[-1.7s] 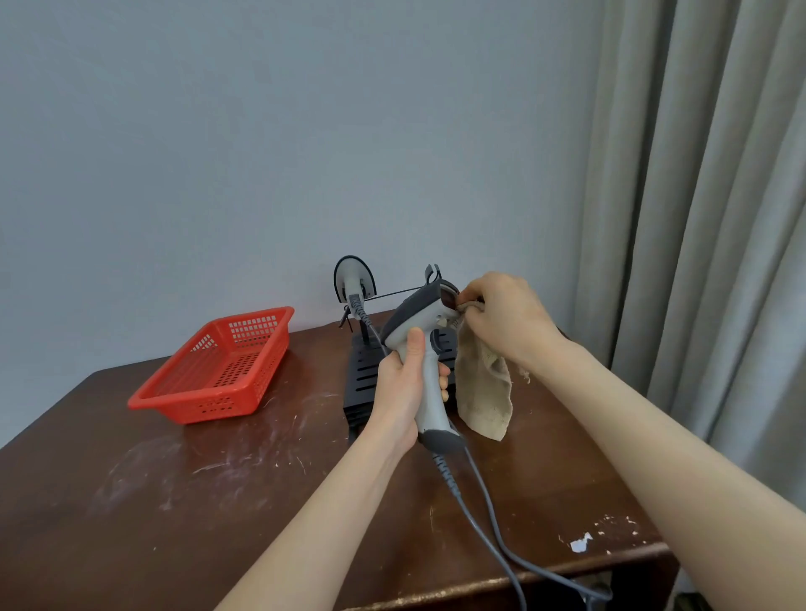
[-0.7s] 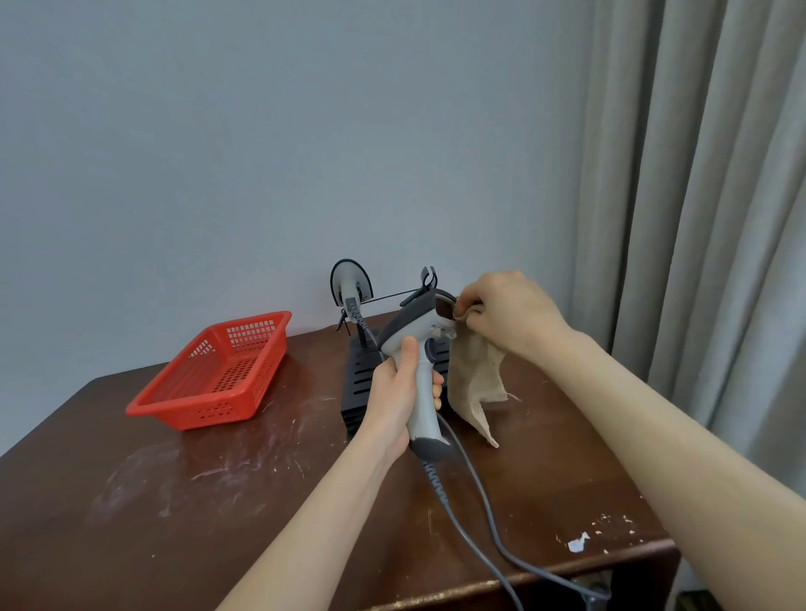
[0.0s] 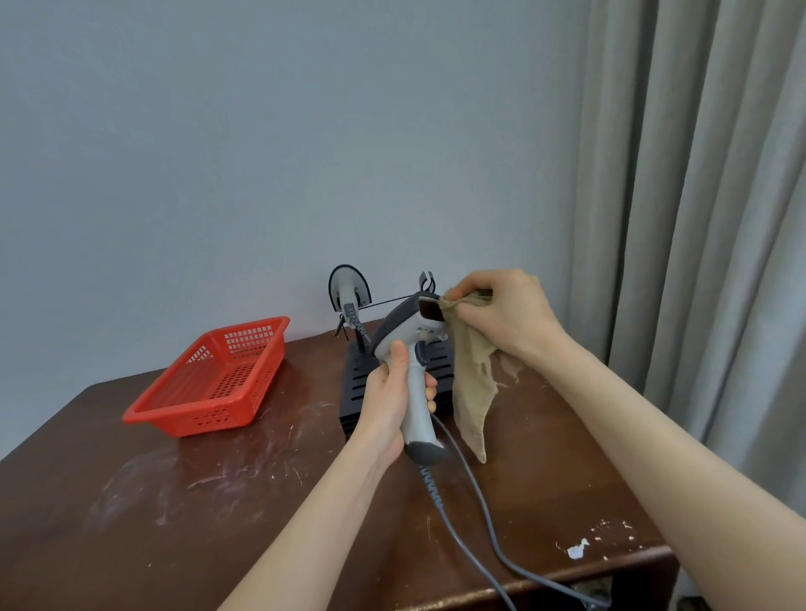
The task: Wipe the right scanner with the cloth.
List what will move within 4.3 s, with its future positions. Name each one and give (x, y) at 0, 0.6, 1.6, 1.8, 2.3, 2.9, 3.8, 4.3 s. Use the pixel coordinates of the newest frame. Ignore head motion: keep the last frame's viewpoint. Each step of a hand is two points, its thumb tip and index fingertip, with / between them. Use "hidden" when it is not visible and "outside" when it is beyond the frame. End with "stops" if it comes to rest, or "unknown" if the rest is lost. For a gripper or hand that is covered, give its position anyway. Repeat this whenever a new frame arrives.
right hand: (464, 303)/(444, 302) (453, 304)/(443, 300) (456, 302)/(440, 300) (442, 305)/(428, 303) (456, 295)/(447, 294) (439, 296)/(432, 300) (434, 305)/(423, 308) (477, 299)/(463, 302)

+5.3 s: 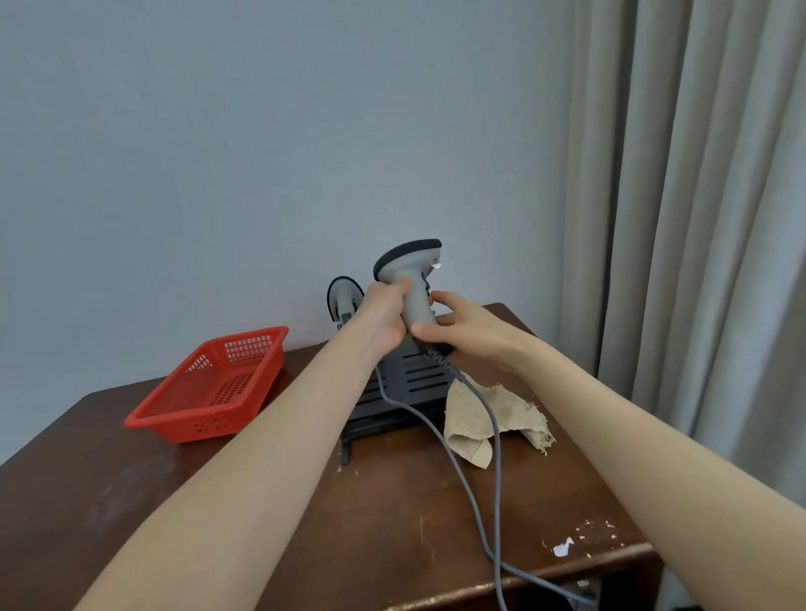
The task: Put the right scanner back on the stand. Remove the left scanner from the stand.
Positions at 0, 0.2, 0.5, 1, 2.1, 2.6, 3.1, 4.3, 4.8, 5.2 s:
gray barcode scanner with dark handle end: (414, 283) (415, 257) (423, 244) (427, 260) (417, 277) (419, 289) (420, 287) hidden (425, 286) (425, 286)
left hand: (410, 286)/(419, 289) (417, 272)/(413, 262) (405, 279)/(414, 264) (431, 328)/(397, 307) (427, 329)/(414, 333) (415, 329)/(413, 331) (423, 332)/(417, 331) (317, 323)/(318, 314) (368, 343)/(344, 333) (360, 339)/(349, 331)
right hand: (412, 326)/(419, 297) (416, 316)/(415, 305) (426, 270)/(424, 284) (428, 283)/(426, 297) (418, 286)/(422, 263) (418, 299)/(423, 282) (416, 301)/(421, 277) (379, 289)/(384, 265) (329, 295)/(359, 291) (322, 310)/(349, 307)

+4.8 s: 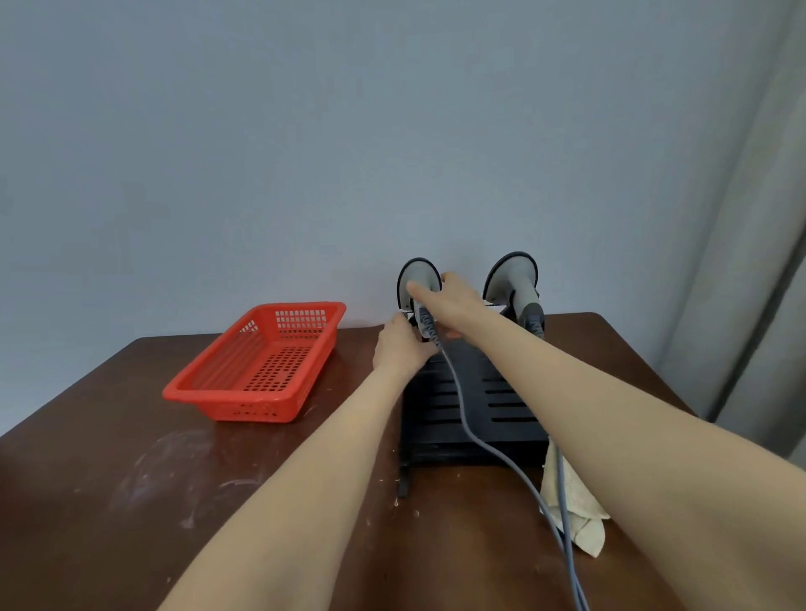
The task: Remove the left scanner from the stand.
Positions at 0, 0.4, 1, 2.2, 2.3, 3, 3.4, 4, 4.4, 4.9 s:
gray barcode scanner: (419, 289) (421, 286) (423, 260) (514, 378) (514, 382) (515, 393) (515, 391) (507, 395) (502, 395) (500, 395)
left hand: (441, 344)/(412, 325) (430, 337)/(418, 324) (429, 335)/(409, 330) (455, 326)/(468, 340) (457, 329)/(470, 341) (371, 333)/(413, 347) (368, 332)/(414, 348) (351, 328)/(404, 348) (337, 327)/(396, 350) (340, 324)/(401, 349)
right hand: (407, 283)/(439, 281) (397, 300)/(425, 298) (417, 281)/(423, 293) (492, 355)/(468, 396) (496, 358)/(471, 400) (477, 401)/(482, 415) (476, 397)/(474, 414) (467, 404)/(470, 421) (462, 406)/(461, 421) (460, 404)/(460, 421)

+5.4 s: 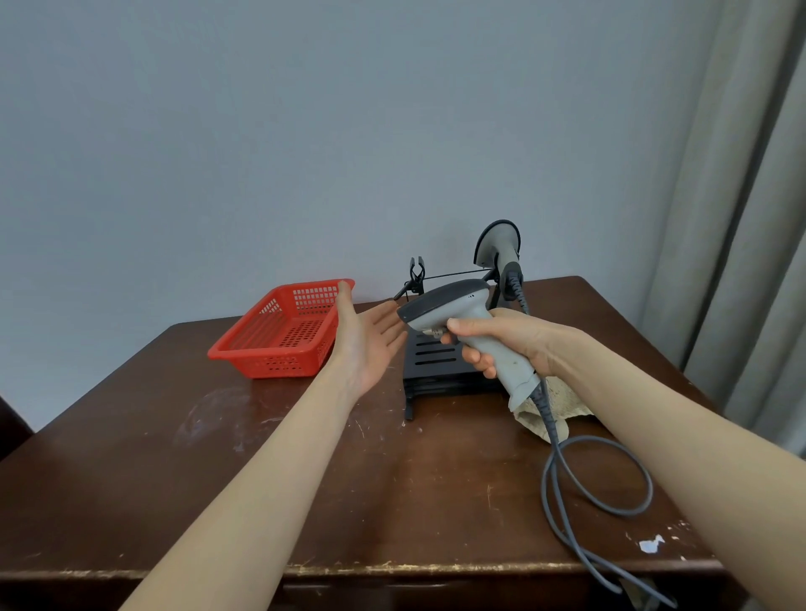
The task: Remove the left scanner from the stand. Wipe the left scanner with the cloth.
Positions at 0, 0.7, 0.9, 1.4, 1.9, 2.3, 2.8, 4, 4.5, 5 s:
gray barcode scanner: (477, 324) (480, 308) (492, 304) (490, 314) (490, 312) (505, 292) (479, 291) (453, 315) stops
beige cloth: (559, 406) (559, 406) (559, 406) (583, 400) (592, 352) (573, 321) (538, 345) (504, 354) (499, 357) (505, 361)
left hand: (347, 280)/(399, 304) (504, 304)/(496, 319) (515, 305)/(505, 312) (513, 318)/(507, 320) (507, 315)/(505, 322) (525, 291)/(529, 302) (488, 287)/(501, 298) (439, 314)/(461, 327) (435, 317)/(458, 320) (442, 322)/(463, 325)
right hand: (443, 327)/(443, 345) (482, 251)/(449, 320) (502, 248)/(463, 306) (564, 394)/(596, 387) (570, 293)/(574, 300) (550, 270)/(540, 280) (505, 288)/(497, 275) (464, 297)/(443, 295) (460, 299)/(437, 295) (467, 306)/(445, 300)

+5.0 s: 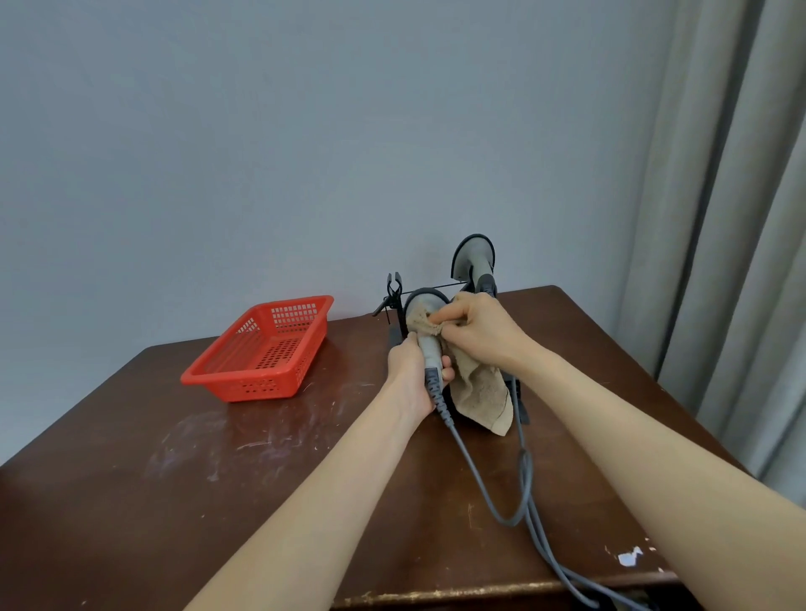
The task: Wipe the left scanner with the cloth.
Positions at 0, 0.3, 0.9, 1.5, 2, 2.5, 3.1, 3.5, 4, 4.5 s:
beige cloth: (477, 380) (465, 383) (472, 378) (477, 370) (474, 356) (484, 366) (481, 365) (485, 367) (486, 375) (480, 382)
left hand: (419, 339)/(440, 341) (407, 345)/(430, 336) (410, 337)/(435, 341) (413, 322)/(443, 336) (424, 315)/(438, 328) (421, 318)/(447, 335) (413, 318)/(441, 331) (415, 322)/(444, 334) (416, 328)/(444, 342) (409, 326)/(435, 337)
right hand: (443, 322)/(421, 317) (438, 337)/(415, 336) (435, 322)/(413, 319) (446, 310)/(427, 296) (461, 295)/(444, 282) (451, 297)/(431, 293) (448, 304)/(422, 299) (458, 304)/(431, 294) (457, 314)/(433, 303) (451, 325)/(429, 311)

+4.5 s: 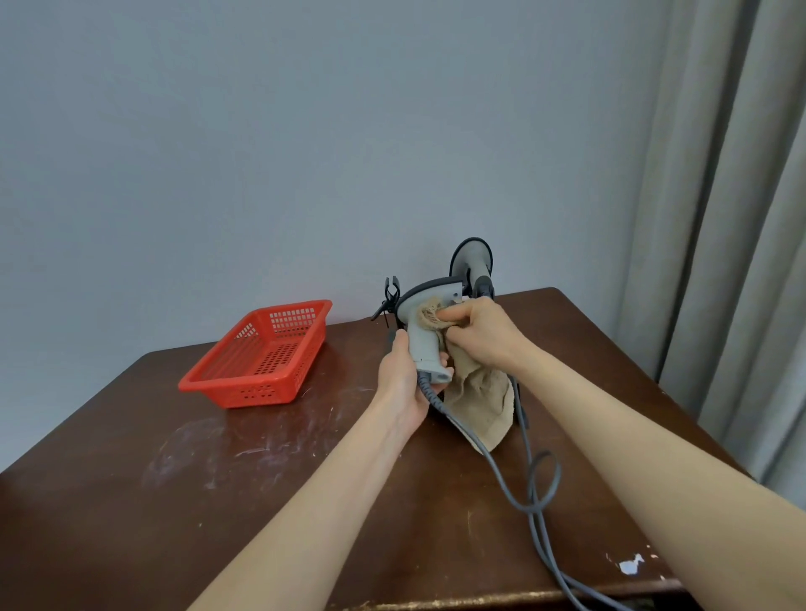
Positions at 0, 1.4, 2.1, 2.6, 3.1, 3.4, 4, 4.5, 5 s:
gray barcode scanner: (422, 324) (411, 309) (411, 313) (409, 312) (433, 304) (443, 296) (428, 308) (420, 314) (421, 322)
beige cloth: (477, 387) (455, 380) (452, 393) (468, 357) (470, 371) (477, 362) (480, 361) (473, 389) (468, 387)
left hand: (405, 331)/(432, 341) (400, 326)/(424, 339) (394, 338)/(422, 358) (392, 341)/(431, 350) (439, 323)/(452, 358) (437, 330)/(459, 354) (446, 361)/(448, 349) (443, 366)/(445, 350) (445, 374)/(445, 358)
right hand: (448, 329)/(425, 315) (445, 329)/(423, 325) (425, 349)/(402, 347) (460, 308)/(454, 304) (432, 300)/(419, 336) (436, 296)/(438, 312) (452, 304)/(435, 301) (447, 333)/(427, 337) (452, 327)/(426, 333)

